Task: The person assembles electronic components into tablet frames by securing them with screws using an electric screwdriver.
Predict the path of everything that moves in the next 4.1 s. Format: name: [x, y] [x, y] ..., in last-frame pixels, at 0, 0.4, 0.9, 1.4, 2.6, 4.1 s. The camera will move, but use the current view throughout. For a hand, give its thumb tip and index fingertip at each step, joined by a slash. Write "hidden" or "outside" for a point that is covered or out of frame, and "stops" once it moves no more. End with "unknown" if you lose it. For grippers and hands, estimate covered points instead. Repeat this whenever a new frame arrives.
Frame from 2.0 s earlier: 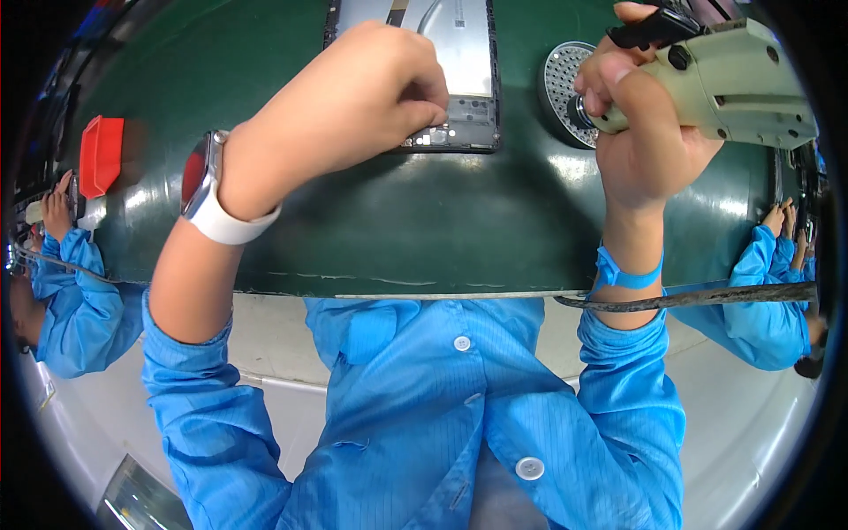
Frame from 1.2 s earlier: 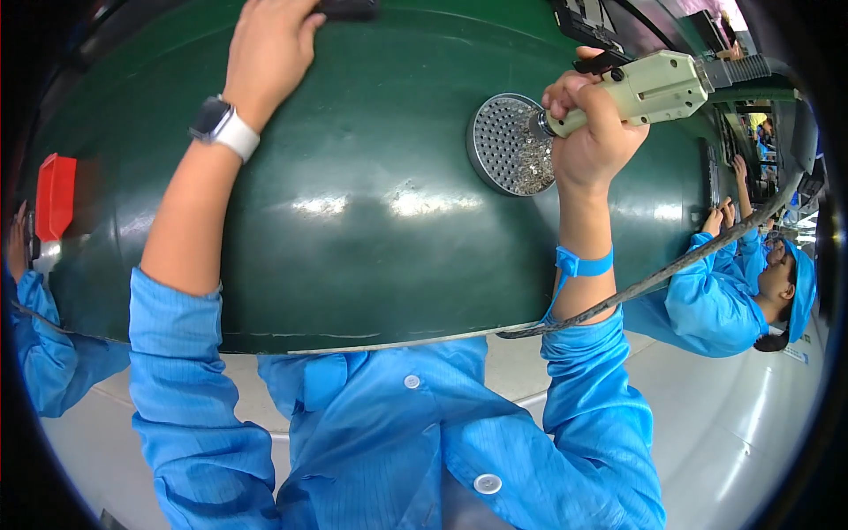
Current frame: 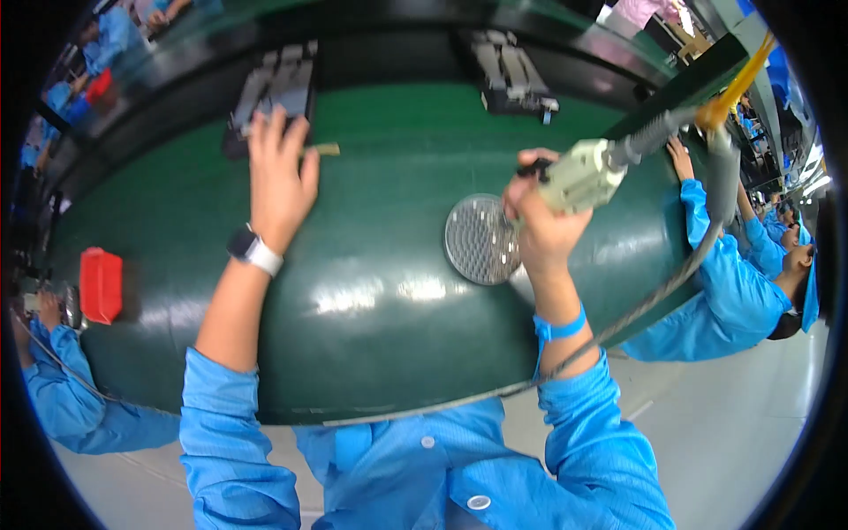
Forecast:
pale green electric screwdriver: [572, 180] [514, 202] [524, 217] [554, 188] [569, 182] [540, 226]
black tablet frame with silver back: [510, 73] [510, 73] [485, 70] [397, 187] [423, 211] [374, 228]
left hand: [309, 150]/[301, 119] [455, 139]/[447, 98] [443, 81]/[435, 78] [315, 245]/[315, 227] [424, 303]/[434, 286] [435, 300]/[438, 284]
right hand: [515, 187]/[530, 157] [481, 214]/[497, 182] [498, 213]/[514, 180] [520, 198]/[527, 173] [521, 195]/[538, 167] [473, 259]/[471, 221]

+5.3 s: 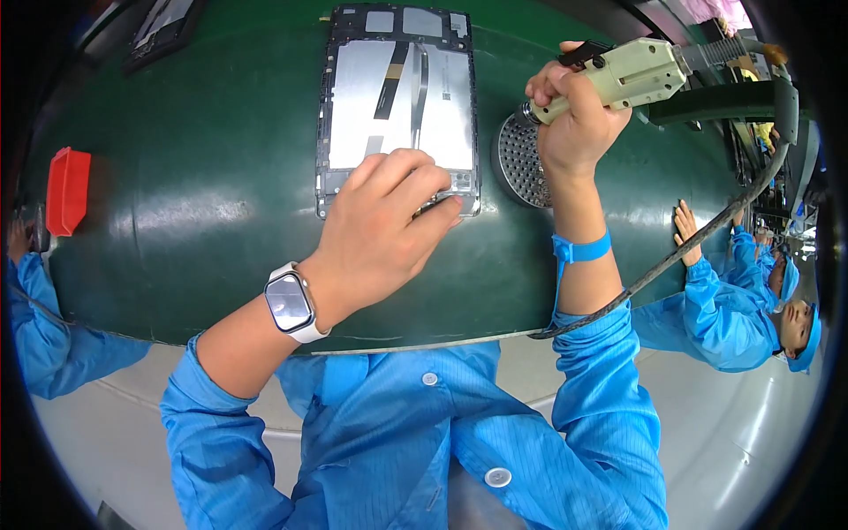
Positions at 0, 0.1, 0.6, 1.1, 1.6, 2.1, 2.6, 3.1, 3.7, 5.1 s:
pale green electric screwdriver: [620, 77] [621, 78] [649, 143] [623, 171] [624, 182] [619, 187] [618, 193] [588, 157] [570, 188] [647, 179]
left hand: [439, 224]/[454, 205] [439, 224]/[454, 205] [439, 207]/[445, 169] [437, 212]/[434, 200] [434, 214]/[429, 202] [433, 223]/[431, 206] [430, 228]/[428, 213] [414, 224]/[432, 184] [422, 211]/[430, 199] [418, 235]/[425, 212]
right hand: [565, 70]/[564, 49] [560, 70]/[561, 47] [595, 143]/[575, 58] [550, 181]/[530, 78] [538, 197]/[521, 87] [513, 197]/[509, 101] [494, 206]/[495, 113] [483, 181]/[485, 114] [455, 202]/[461, 150] [551, 172]/[569, 123]

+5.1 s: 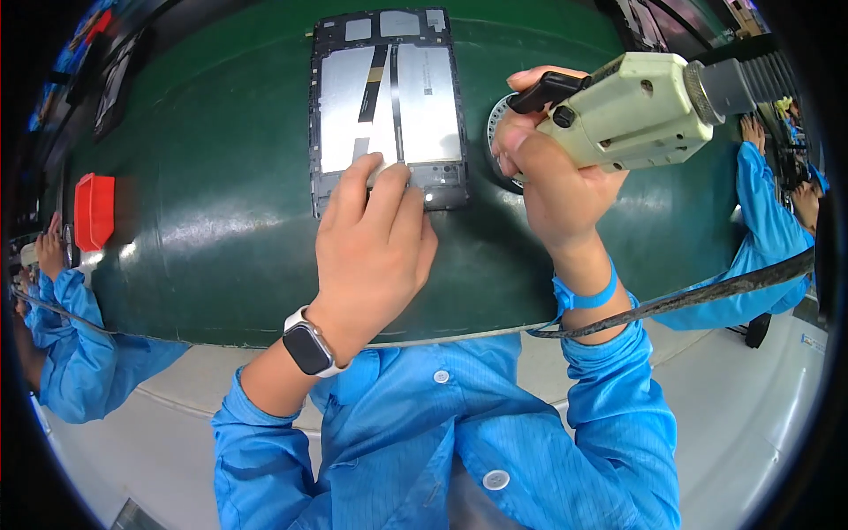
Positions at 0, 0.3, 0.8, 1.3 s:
pale green electric screwdriver: [620, 114] [619, 110] [611, 112] [555, 103]
black tablet frame with silver back: [387, 109] [389, 105] [387, 110] [386, 82]
left hand: [414, 218]/[416, 193] [379, 211]/[379, 199] [399, 191]/[399, 183] [398, 155]/[395, 160]
right hand: [519, 128]/[524, 76] [522, 122]/[528, 72] [516, 124]/[519, 75] [486, 119]/[499, 78]

